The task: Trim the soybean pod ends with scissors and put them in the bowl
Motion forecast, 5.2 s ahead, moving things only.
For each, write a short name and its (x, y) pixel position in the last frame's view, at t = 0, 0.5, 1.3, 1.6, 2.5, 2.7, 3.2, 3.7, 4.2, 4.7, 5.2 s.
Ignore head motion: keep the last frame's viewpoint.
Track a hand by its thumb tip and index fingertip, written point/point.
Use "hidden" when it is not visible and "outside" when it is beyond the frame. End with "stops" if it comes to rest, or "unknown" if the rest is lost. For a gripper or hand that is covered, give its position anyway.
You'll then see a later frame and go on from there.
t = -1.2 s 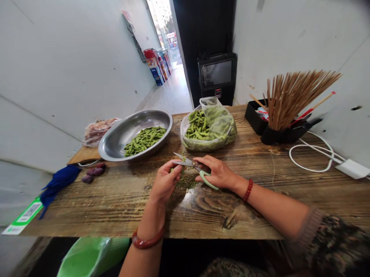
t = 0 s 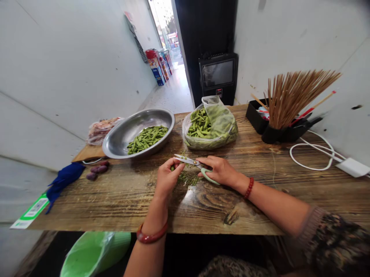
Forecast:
scissors with pale green handles: (197, 164) (196, 164) (196, 164) (196, 165) (200, 158) (198, 161) (216, 157) (292, 132) (273, 139) (265, 144) (257, 149)
small bunch of soybean pods: (173, 168) (177, 165) (176, 166) (175, 166) (141, 143) (141, 141) hidden hidden hidden hidden hidden
pile of pod trimmings: (188, 178) (188, 178) (188, 178) (188, 178) (188, 178) (188, 178) (188, 178) (188, 178) (188, 178) (188, 178) (180, 186)
left hand: (185, 164)/(183, 166) (184, 164)/(183, 160) (184, 165)/(184, 162) (184, 165)/(184, 163) (146, 141)/(147, 142) (144, 141)/(145, 141) (190, 151)/(190, 142) (296, 217)/(294, 190) (240, 175)/(231, 156) (231, 165)/(226, 150) (189, 163)/(183, 154)
right hand: (200, 175)/(196, 161) (199, 178)/(195, 159) (199, 179)/(195, 162) (199, 177)/(196, 162) (205, 168)/(200, 153) (207, 168)/(199, 155) (224, 165)/(216, 153) (283, 132)/(284, 120) (263, 143)/(266, 130) unknown

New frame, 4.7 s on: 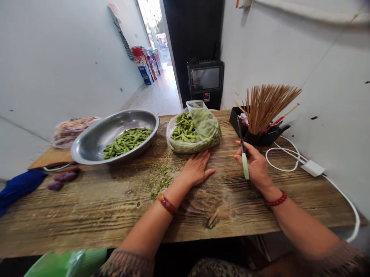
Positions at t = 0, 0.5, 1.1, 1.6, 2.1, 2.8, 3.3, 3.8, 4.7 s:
scissors with pale green handles: (243, 150) (237, 154) (178, 154) (179, 152) (179, 154) (174, 156) (167, 158) (157, 166) (171, 160)
pile of pod trimmings: (160, 178) (161, 194) (165, 195) (165, 195) (165, 195) (165, 195) (151, 184) (147, 175) (122, 191)
left hand: (214, 170)/(210, 154) (172, 169)/(167, 158) (174, 156)/(170, 144) (169, 159)/(171, 145) (170, 150)/(164, 143) (174, 157)/(172, 148) (180, 219)/(181, 190) (167, 204)/(165, 183) (159, 181)/(153, 167)

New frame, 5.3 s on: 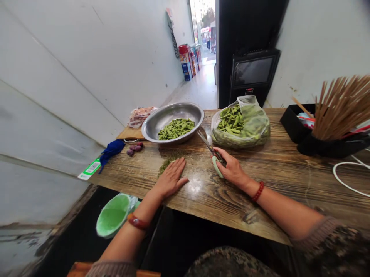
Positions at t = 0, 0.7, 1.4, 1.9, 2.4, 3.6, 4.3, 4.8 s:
scissors with pale green handles: (212, 151) (209, 154) (214, 149) (212, 152) (209, 152) (255, 125) (246, 128) (246, 129)
pile of pod trimmings: (166, 165) (170, 158) (173, 154) (173, 154) (156, 158) stops
left hand: (189, 181)/(188, 164) (178, 176)/(170, 163) (209, 158)/(207, 146) (188, 172)/(183, 158) (178, 166)/(175, 157) (233, 134)/(237, 120) (234, 138)/(241, 126) (235, 136)/(238, 128)
right hand: (216, 162)/(213, 149) (213, 165)/(210, 151) (216, 160)/(214, 147) (216, 163)/(213, 149) (215, 164)/(212, 150) (249, 131)/(256, 122) (242, 136)/(248, 124) (241, 137)/(247, 125)

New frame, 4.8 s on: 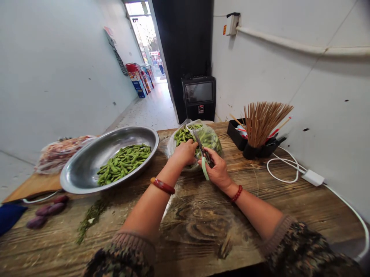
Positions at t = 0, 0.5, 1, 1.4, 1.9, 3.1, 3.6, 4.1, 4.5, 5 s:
scissors with pale green handles: (203, 152) (201, 153) (201, 153) (199, 160) (194, 162) (203, 157) (203, 158) (205, 155) (202, 159) (192, 161)
handful of soybean pods: (191, 146) (189, 147) (173, 176) (185, 203) stops
handful of soybean pods: hidden hidden hidden hidden hidden hidden (190, 157) (170, 164) (182, 185) (182, 185)
left hand: (196, 159)/(197, 149) (192, 152)/(194, 143) (177, 177)/(178, 167) (175, 187)/(179, 175) (171, 188)/(175, 180) unknown
right hand: (200, 162)/(203, 149) (199, 162)/(201, 149) (199, 162)/(201, 149) (197, 173)/(198, 156) (192, 173)/(194, 160) (200, 167)/(204, 152) (198, 166)/(203, 151) (199, 165)/(204, 151) (197, 170)/(200, 155) (192, 172)/(193, 159)

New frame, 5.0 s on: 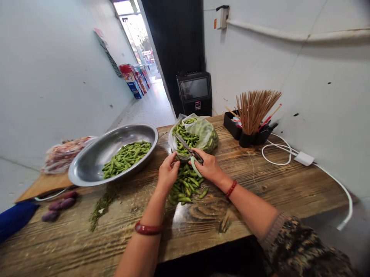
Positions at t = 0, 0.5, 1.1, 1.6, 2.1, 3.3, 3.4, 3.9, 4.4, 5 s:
scissors with pale green handles: (190, 152) (196, 149) (193, 155) (185, 164) (188, 174) (190, 171) (190, 169) (188, 176) (187, 176) (188, 173)
single green soybean pod: hidden hidden (183, 173) (177, 170) (175, 175) (168, 174) (166, 170) (170, 177) (170, 177) (171, 174)
left hand: (180, 162)/(178, 152) (167, 167)/(168, 162) (187, 175)/(189, 174) (179, 174)/(180, 170) (181, 176)/(183, 175) (170, 175)/(169, 173) (168, 174)/(165, 172) (175, 177)/(176, 173) (177, 179)/(178, 176) (175, 177)/(175, 174)
right hand: (191, 161)/(191, 149) (194, 160)/(195, 146) (188, 167)/(190, 151) (184, 178)/(183, 161) (190, 191)/(187, 170) (191, 186)/(189, 168) (191, 186)/(189, 167) (192, 190)/(187, 171) (191, 193)/(187, 172) (191, 187)/(188, 169)

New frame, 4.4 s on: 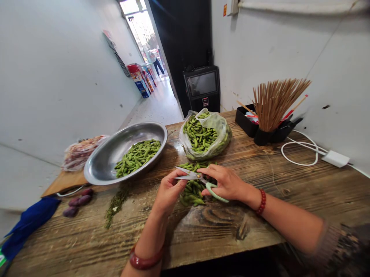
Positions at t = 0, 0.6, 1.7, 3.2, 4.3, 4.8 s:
right hand: (203, 195)/(198, 172) (204, 188)/(200, 169) (205, 186)/(200, 166) (205, 191)/(199, 173) stops

